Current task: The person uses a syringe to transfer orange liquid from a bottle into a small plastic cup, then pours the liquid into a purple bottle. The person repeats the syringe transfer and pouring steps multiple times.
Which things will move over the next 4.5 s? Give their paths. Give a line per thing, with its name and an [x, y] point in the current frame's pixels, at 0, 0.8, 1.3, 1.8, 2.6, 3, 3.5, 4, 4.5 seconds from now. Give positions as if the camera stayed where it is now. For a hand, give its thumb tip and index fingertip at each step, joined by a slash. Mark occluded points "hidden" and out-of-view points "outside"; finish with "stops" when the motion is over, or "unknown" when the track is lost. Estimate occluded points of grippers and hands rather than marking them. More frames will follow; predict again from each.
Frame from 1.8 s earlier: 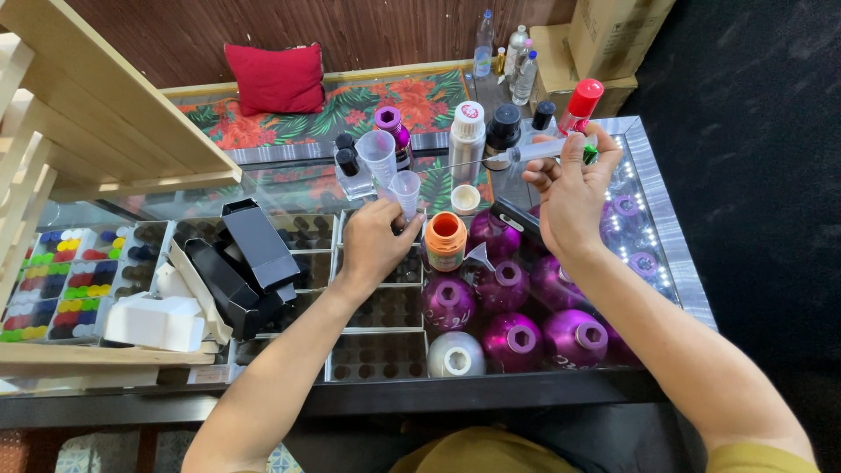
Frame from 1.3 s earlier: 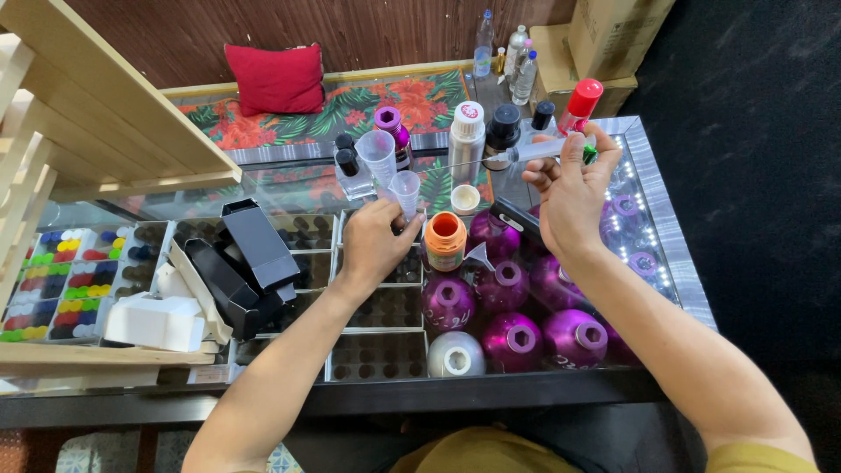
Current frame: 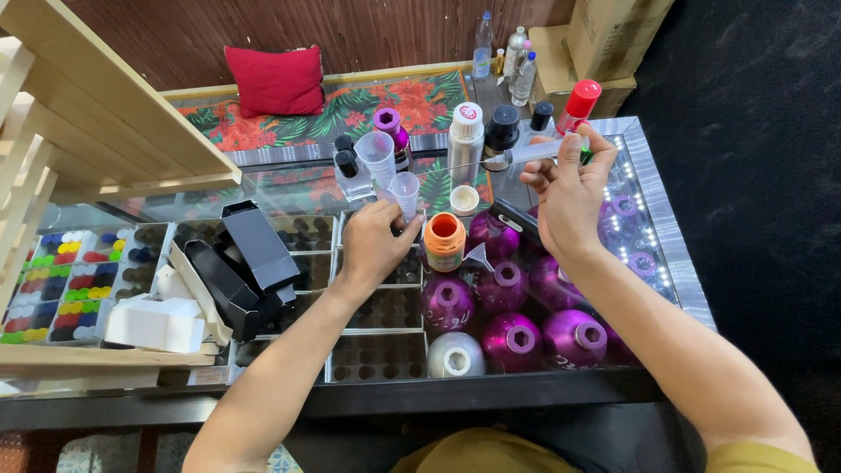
clear plastic syringe: [536, 151] [536, 150] [538, 151] [541, 154] [532, 174] [522, 187] [523, 188] [527, 188] [531, 187]
left hand: [420, 221]/[400, 231] [419, 229]/[401, 225] [419, 216]/[405, 221] [456, 265]/[444, 208] [452, 274]/[446, 230] stops
right hand: [579, 139]/[582, 130] [580, 135]/[582, 126] [581, 135]/[582, 125] [581, 131]/[563, 127] [574, 144]/[546, 137] [558, 155]/[524, 157] [564, 155]/[527, 164] [571, 154]/[527, 168] [583, 150]/[529, 170]

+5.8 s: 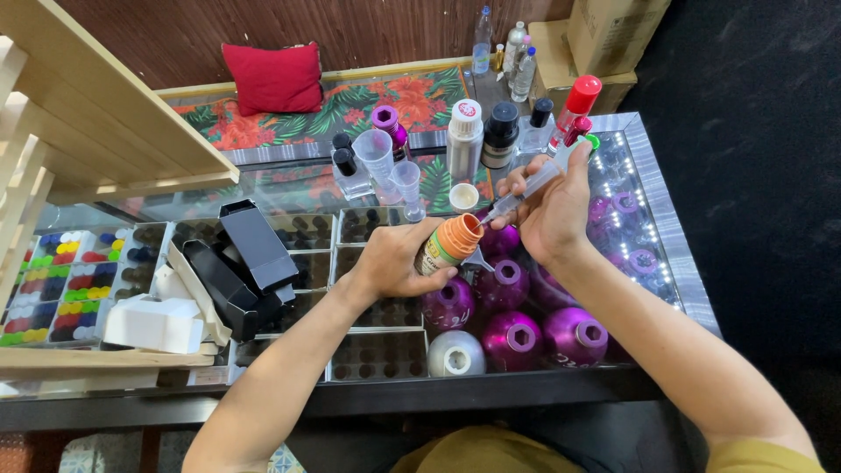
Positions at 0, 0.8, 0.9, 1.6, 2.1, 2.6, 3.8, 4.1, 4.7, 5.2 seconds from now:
clear plastic syringe: [532, 184] [533, 188] [533, 188] [534, 190] [536, 191] [536, 191] [551, 155] [550, 155] [549, 155] [541, 148]
left hand: [458, 272]/[448, 229] [458, 272]/[450, 229] [458, 272]/[450, 228] [458, 272]/[450, 229] [458, 274]/[450, 229] [457, 273]/[450, 229] [454, 264]/[445, 216] [459, 263]/[447, 216] [399, 203]/[397, 200] [423, 214]/[397, 188]
right hand: [593, 146]/[531, 169] [596, 146]/[533, 170] [598, 146]/[533, 171] [606, 147]/[534, 175] [612, 149]/[536, 179] [614, 149]/[537, 179] [577, 134]/[571, 130] [576, 133]/[567, 126] [589, 133]/[571, 126] [579, 135]/[586, 126]

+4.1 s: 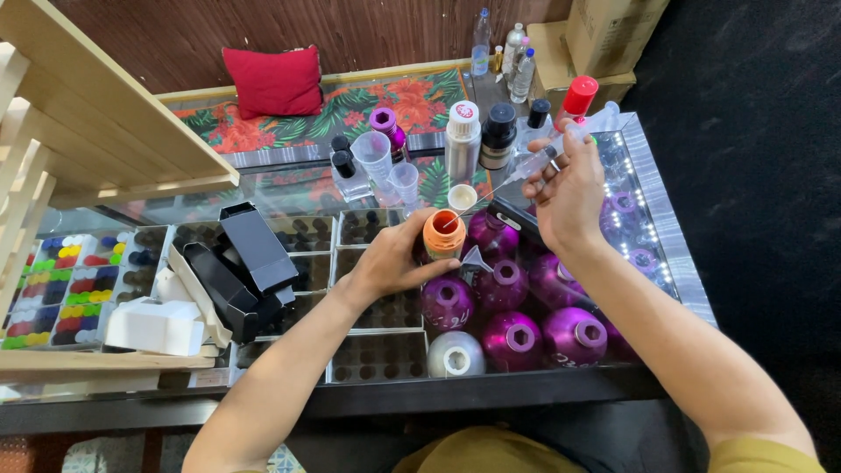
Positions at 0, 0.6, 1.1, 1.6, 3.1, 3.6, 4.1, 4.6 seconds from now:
clear plastic syringe: [547, 155] [546, 155] [538, 148] [528, 154] stops
left hand: [457, 263]/[445, 216] [397, 204]/[395, 200] [422, 215]/[395, 189] [422, 215]/[405, 208] [418, 220]/[405, 211] [417, 221]/[405, 213] [421, 219]/[409, 212] [421, 219]/[413, 206]
right hand: [572, 133]/[564, 126] [585, 133]/[568, 126] [575, 134]/[583, 125] [558, 141]/[581, 127] [555, 141]/[606, 123] [557, 140]/[603, 121] stops

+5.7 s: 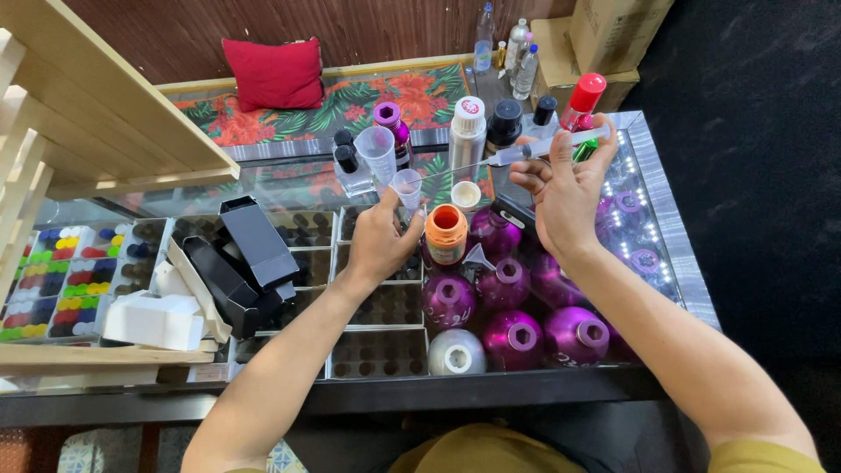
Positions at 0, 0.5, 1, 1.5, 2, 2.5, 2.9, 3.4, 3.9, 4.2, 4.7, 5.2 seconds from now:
orange bottle: [447, 235] [447, 235] [447, 235] [447, 235] [447, 235] [447, 235] [447, 235] [429, 235] stops
left hand: [424, 215]/[414, 201] [426, 215]/[412, 202] [425, 215]/[412, 201] [428, 224]/[403, 211] [419, 222]/[404, 223] [420, 210]/[407, 214] [437, 243]/[438, 203] [444, 255]/[433, 211] stops

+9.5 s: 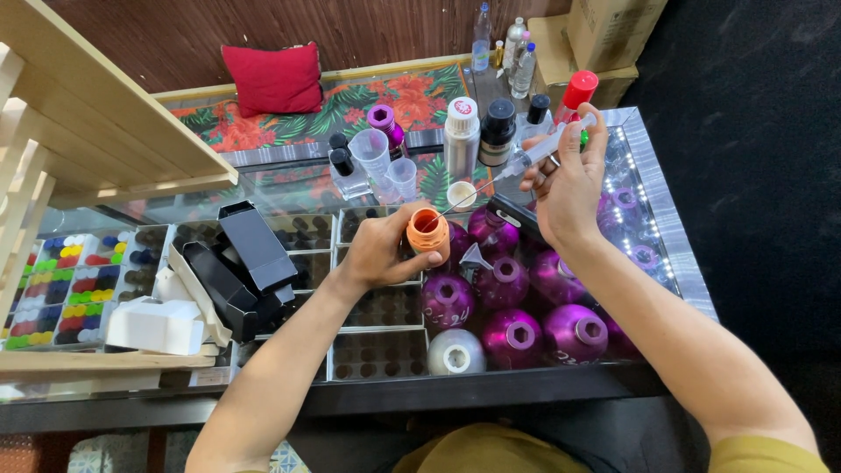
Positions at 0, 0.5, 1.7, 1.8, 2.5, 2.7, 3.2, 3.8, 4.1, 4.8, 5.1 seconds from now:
right hand: [581, 123]/[585, 106] [582, 125]/[586, 107] [583, 124]/[582, 108] [584, 124]/[583, 108] [583, 125]/[581, 110] [583, 125]/[580, 110] [584, 125]/[579, 111] [584, 126]/[578, 113] [584, 126]/[578, 113] [577, 127]/[574, 115] [576, 129]/[572, 117]

